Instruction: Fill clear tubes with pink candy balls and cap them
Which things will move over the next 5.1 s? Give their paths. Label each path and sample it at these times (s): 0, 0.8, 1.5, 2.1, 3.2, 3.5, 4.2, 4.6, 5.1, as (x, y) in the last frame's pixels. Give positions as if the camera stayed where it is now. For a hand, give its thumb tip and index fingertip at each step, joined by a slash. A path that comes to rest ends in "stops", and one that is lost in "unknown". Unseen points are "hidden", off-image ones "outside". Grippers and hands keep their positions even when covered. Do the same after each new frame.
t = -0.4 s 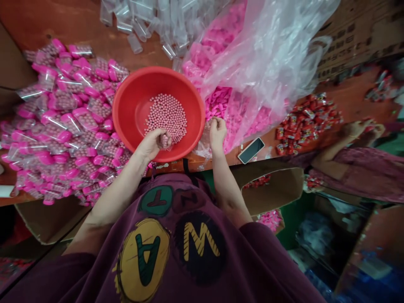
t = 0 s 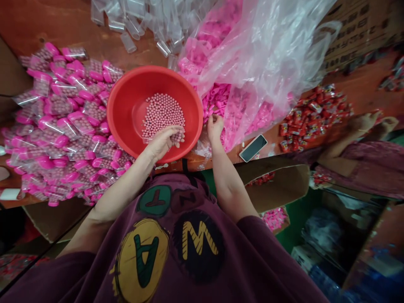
clear plastic tube: (177, 136) (174, 131) (163, 143) (163, 156) hidden hidden hidden hidden hidden
pink cap: (215, 118) (179, 124) (168, 136) (172, 156) hidden hidden hidden hidden hidden
clear plastic tube: hidden (142, 142) (142, 142) (142, 142) (148, 133) (153, 136) (149, 154) (136, 161) (111, 135)
left hand: (179, 131)/(182, 129) (179, 128)/(180, 124) (170, 137)/(174, 138) (175, 157)/(172, 158) (145, 135)/(147, 124) (147, 135)/(151, 136) (153, 159)/(155, 166) (140, 153)/(144, 153) (120, 129)/(123, 128)
right hand: (212, 115)/(210, 115) (182, 127)/(181, 122) (173, 139)/(168, 137) (159, 131)/(147, 123) (147, 136)/(151, 132) (150, 143)/(153, 134) (153, 162)/(147, 146) (174, 120)/(176, 112) (167, 116)/(164, 117)

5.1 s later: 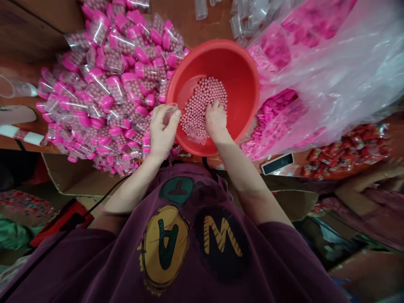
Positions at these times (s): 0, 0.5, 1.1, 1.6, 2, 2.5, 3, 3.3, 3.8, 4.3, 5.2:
clear plastic tube: (169, 115) (156, 106) (209, 117) (208, 118) (210, 129) (223, 140) (220, 137) (222, 133) (223, 129) (218, 130) (221, 142)
pink cap: hidden hidden hidden hidden hidden hidden hidden (264, 125) (235, 125) (228, 127) (234, 144)
left hand: (180, 111)/(176, 109) (170, 104)/(169, 105) (208, 116)/(211, 114) (210, 121)/(212, 113) (221, 125)/(220, 124) (236, 137)/(232, 134) (230, 134)/(230, 131) (231, 132)/(229, 126) (229, 129)/(228, 122) (226, 129)/(224, 123) (234, 138)/(227, 138)
right hand: (213, 107)/(206, 107) (181, 117)/(183, 109) (201, 124)/(219, 102) (225, 125)/(225, 111) (264, 136)/(257, 130) (245, 118)/(250, 113) (249, 129)/(250, 118) (256, 123)/(257, 119) (238, 130)/(235, 119) (231, 130)/(228, 122) unknown

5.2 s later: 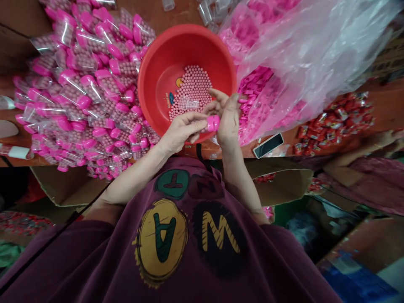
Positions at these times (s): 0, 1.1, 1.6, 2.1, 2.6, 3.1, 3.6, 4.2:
clear plastic tube: (202, 125) (178, 123) hidden hidden hidden hidden hidden hidden
clear plastic tube: (189, 104) (189, 104) (189, 104) (190, 100) (186, 107) (171, 105) (170, 99) (190, 106)
left hand: (211, 117)/(206, 120) (183, 122)/(181, 127) unknown

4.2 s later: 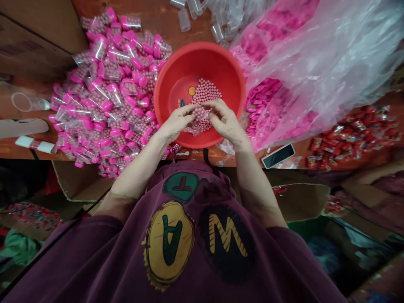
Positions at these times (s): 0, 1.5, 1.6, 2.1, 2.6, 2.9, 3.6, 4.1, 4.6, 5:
clear plastic tube: (199, 113) (216, 125) (216, 125) (211, 123) (211, 124) (211, 130) (214, 140) (199, 130) (147, 109) hidden
pink cap: hidden hidden (249, 124) (221, 119) (220, 117) (219, 123) (224, 141) (205, 126) (154, 101) hidden
clear plastic tube: hidden hidden hidden hidden hidden hidden hidden (202, 114) (198, 115) (194, 116)
left hand: (195, 118)/(202, 108) (220, 131)/(224, 119) (219, 130)/(225, 117) (219, 120)/(219, 117) (218, 118)/(221, 117) (223, 123)/(223, 124) (229, 141)/(223, 142) (210, 125)/(207, 128) (155, 101)/(155, 99) (194, 116)/(193, 108)
right hand: (208, 115)/(201, 107) (235, 122)/(236, 122) (245, 119)/(248, 120) (228, 119)/(221, 112) (226, 123)/(218, 115) (224, 130)/(217, 126) (224, 114)/(205, 110) (198, 137)/(204, 120) (188, 122)/(198, 104) (195, 123)/(194, 107)

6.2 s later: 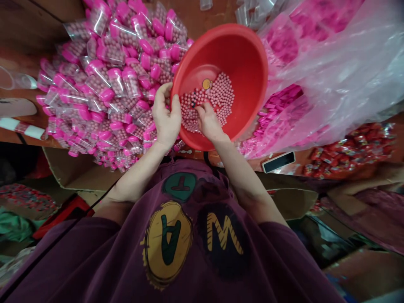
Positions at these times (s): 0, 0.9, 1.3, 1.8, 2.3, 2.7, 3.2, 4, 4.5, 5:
clear plastic tube: (168, 101) (213, 125) (229, 138) (244, 141) (227, 131) (200, 115) (197, 120) (215, 130) (215, 135) (216, 145)
pink cap: hidden hidden hidden (257, 127) (232, 140) (225, 104) (225, 101) (223, 117) (221, 125) (225, 139)
left hand: (176, 92)/(172, 85) (222, 118)/(221, 115) (237, 128)/(231, 130) (244, 135)/(247, 131) (230, 125)/(230, 120) (204, 112)/(202, 105) (202, 114)/(202, 110) (220, 127)/(219, 122) (225, 129)/(223, 125) (231, 140)/(226, 140)
right hand: (199, 115)/(193, 109) (258, 133)/(250, 129) (236, 130)/(240, 124) (259, 136)/(257, 129) (243, 135)/(243, 120) (226, 122)/(220, 118) (217, 104)/(222, 106) (228, 125)/(226, 115) (230, 129)/(223, 125) (239, 132)/(221, 131)

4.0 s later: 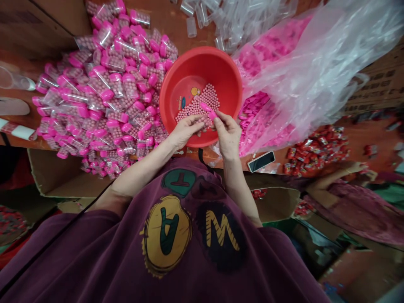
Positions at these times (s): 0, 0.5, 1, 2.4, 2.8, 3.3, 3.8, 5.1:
pink cap: (210, 112) (208, 118) (211, 127) hidden hidden hidden hidden hidden
clear plastic tube: hidden hidden hidden (197, 125) (191, 120) (188, 116) (160, 108) (165, 117)
left hand: (208, 121)/(207, 118) (211, 122)/(210, 120) (216, 127)/(213, 130) unknown
right hand: (214, 118)/(212, 112) (215, 120)/(210, 119) (222, 120)/(208, 123) (191, 129)/(191, 122) (188, 125)/(189, 117) (199, 115)/(198, 110) (190, 120)/(185, 115) (182, 121)/(182, 115)

